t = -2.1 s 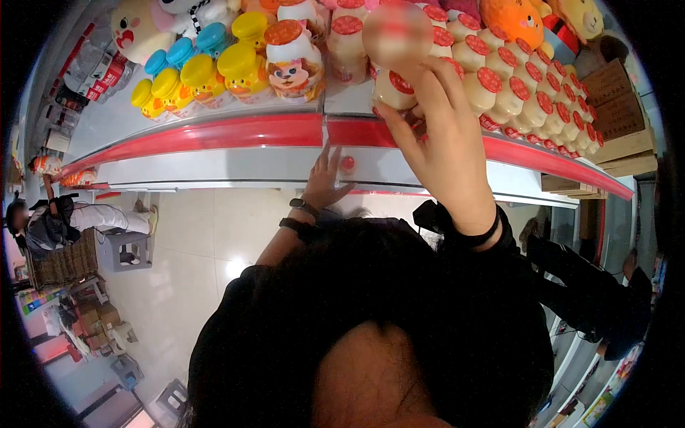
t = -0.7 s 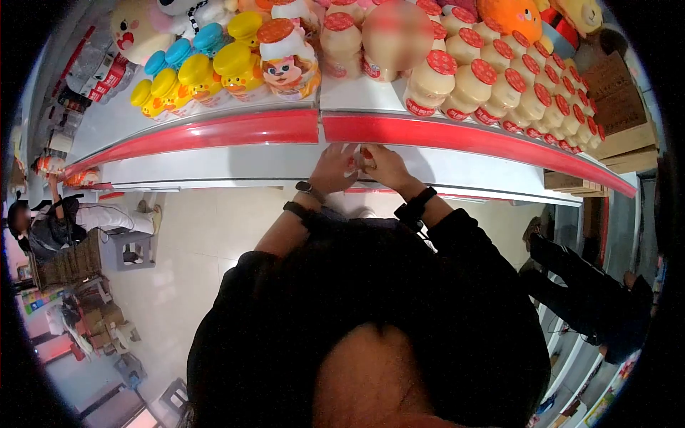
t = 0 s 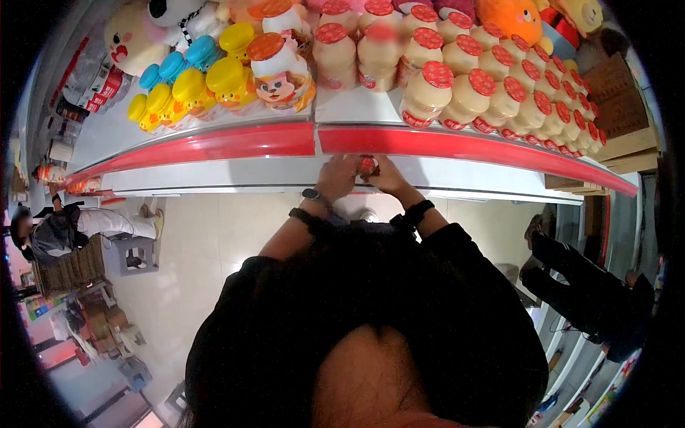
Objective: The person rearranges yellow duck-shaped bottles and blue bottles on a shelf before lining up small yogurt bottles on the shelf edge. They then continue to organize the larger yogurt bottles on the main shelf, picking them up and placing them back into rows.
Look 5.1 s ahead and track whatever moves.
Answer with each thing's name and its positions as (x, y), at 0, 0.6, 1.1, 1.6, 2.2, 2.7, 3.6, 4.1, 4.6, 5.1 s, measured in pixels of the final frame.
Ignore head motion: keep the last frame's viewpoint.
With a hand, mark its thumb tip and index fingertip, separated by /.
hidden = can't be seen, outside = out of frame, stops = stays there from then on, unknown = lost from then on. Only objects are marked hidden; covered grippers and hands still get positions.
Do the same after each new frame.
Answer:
beige yogurt bottle with red cap: (428, 93) (428, 93) (428, 93) (428, 93) (428, 93) (428, 93) (427, 98) (435, 166) (402, 185) (386, 169)
left hand: (355, 172)/(357, 154) (353, 172)/(359, 155) (355, 175)/(361, 152) (354, 174)/(362, 153) (354, 179)/(353, 147) (325, 200)/(321, 172) (321, 203)/(314, 188) (325, 197)/(321, 182) (331, 196)/(312, 158) (334, 201)/(314, 161)
right hand: (364, 175)/(361, 155) (383, 182)/(389, 167) (404, 236)/(402, 244) (367, 180)/(374, 167) (376, 190)/(382, 164) (421, 213)/(416, 196) (418, 124)/(433, 82) (423, 185)/(441, 163) (400, 195)/(397, 175) (384, 179)/(384, 159)

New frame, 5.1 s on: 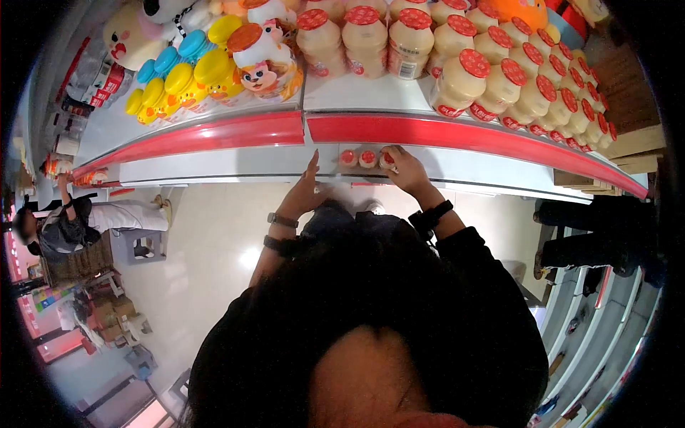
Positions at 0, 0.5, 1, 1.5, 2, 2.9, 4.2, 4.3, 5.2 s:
beige yogurt bottle with red cap: (460, 82) (460, 82) (460, 82) (460, 82) (459, 86) (478, 145) (405, 162) stops
left hand: (333, 191)/(313, 151) (347, 190)/(335, 146) (350, 193)/(331, 149) (354, 187)/(336, 143) (350, 192)/(335, 150) (351, 200)/(333, 156) (340, 193)/(323, 153) (340, 193)/(322, 152) (345, 189)/(332, 145)
right hand: (385, 170)/(385, 149) (381, 170)/(384, 146) (406, 190)/(410, 164) (409, 211)/(403, 189) (452, 122)/(483, 63) (445, 151)/(480, 107) (397, 168)/(408, 151) (397, 168)/(408, 147) (483, 177)/(493, 174)

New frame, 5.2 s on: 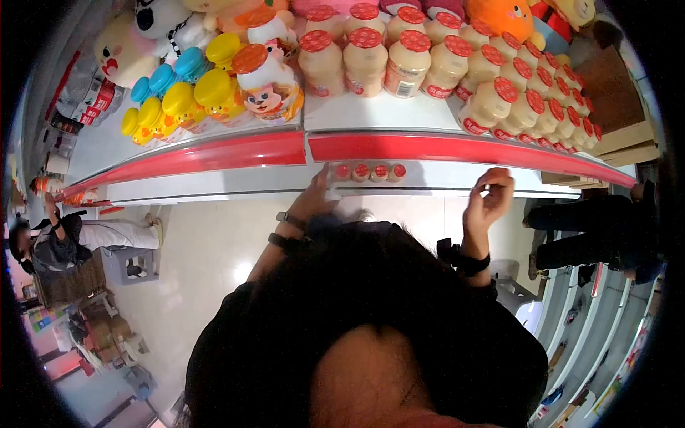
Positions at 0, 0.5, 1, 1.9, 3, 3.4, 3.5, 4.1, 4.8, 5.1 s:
beige yogurt bottle with red cap: (489, 105) (492, 105) (492, 111) (452, 238) (421, 172) (416, 173) stops
right hand: (476, 186)/(486, 182) (480, 125)/(510, 87) (473, 124)/(502, 85) (438, 253)/(441, 220) (411, 179)/(417, 162) (414, 183)/(411, 162) (413, 182)/(411, 161) (412, 187)/(414, 162) (408, 185)/(413, 164) (407, 184)/(409, 163)

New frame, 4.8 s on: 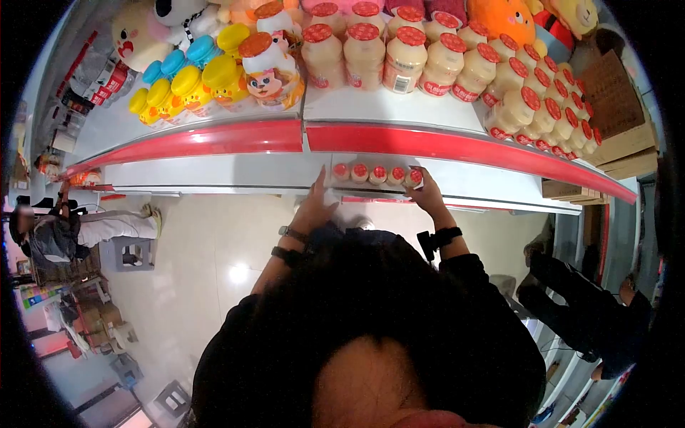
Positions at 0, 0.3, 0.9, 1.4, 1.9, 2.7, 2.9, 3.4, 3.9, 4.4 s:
beige yogurt bottle with red cap: (514, 112) (514, 112) (514, 112) (514, 112) (511, 114) (510, 119) (508, 119) (528, 169) (451, 203) (437, 175)
left hand: (337, 204)/(322, 167) (334, 203)/(320, 168) (334, 199)/(317, 162) (336, 192)/(321, 155) (335, 194)/(318, 159) (334, 182)/(321, 154) (334, 182)/(324, 154) (332, 185)/(323, 156) (328, 185)/(319, 154) (317, 190)/(307, 157)
right hand: (407, 189)/(413, 169) (405, 187)/(408, 167) (432, 209)/(438, 173) (525, 172)/(534, 147) (506, 123)/(530, 96) (498, 126)/(516, 95) (494, 127)/(511, 95) (503, 173)/(568, 163) (450, 214)/(451, 178) (433, 179)/(440, 165)

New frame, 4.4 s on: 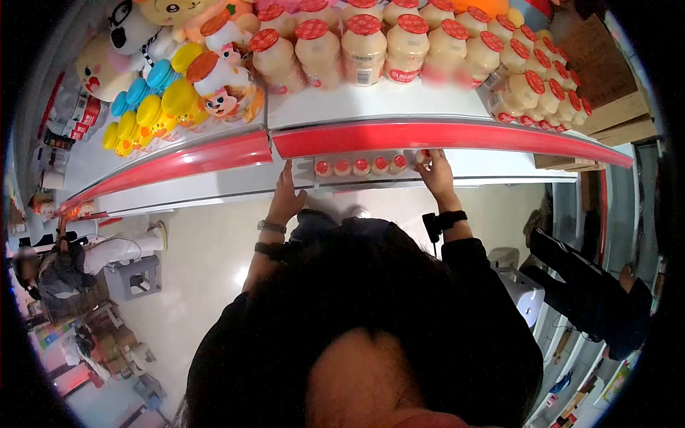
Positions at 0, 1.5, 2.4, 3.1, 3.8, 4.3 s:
left hand: (303, 190)/(287, 159) (303, 199)/(293, 166) (308, 199)/(299, 167) (287, 197)/(294, 183) (288, 195)/(294, 194) (293, 189)/(300, 186)
right hand: (419, 164)/(424, 148) (426, 204)/(434, 180) (421, 213)/(429, 194) (403, 220)/(414, 200) (516, 123)/(556, 110) (503, 112)/(530, 87)

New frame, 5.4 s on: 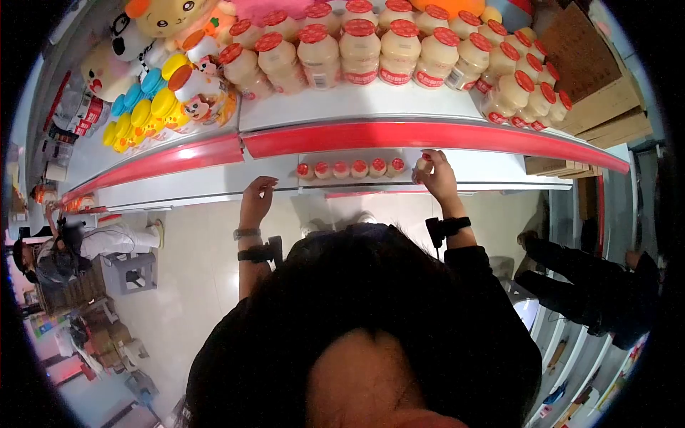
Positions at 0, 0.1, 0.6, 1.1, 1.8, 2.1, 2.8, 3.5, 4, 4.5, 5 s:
beige yogurt bottle with red cap: (507, 96) (507, 96) (507, 96) (507, 96) (507, 96) (507, 96) (503, 118) (445, 178) (435, 164) (428, 163) (427, 163)
left hand: (269, 185)/(274, 180) (269, 186)/(274, 181) (270, 187)/(274, 184) (269, 185)/(275, 180) (273, 181)/(276, 176) (278, 180)/(280, 168) (278, 188)/(276, 174) (280, 184)/(277, 165) (274, 193)/(270, 175) (275, 195)/(272, 177) (266, 197)/(258, 181)
right hand: (419, 170)/(425, 152) (417, 167)/(425, 150) (411, 169)/(416, 150) (413, 178)/(411, 153) (443, 201)/(439, 184) (518, 113)/(550, 93) (495, 124)/(518, 103) (443, 187)/(448, 159) (430, 166)/(437, 151) (422, 170)/(430, 150) (420, 222)/(428, 234)

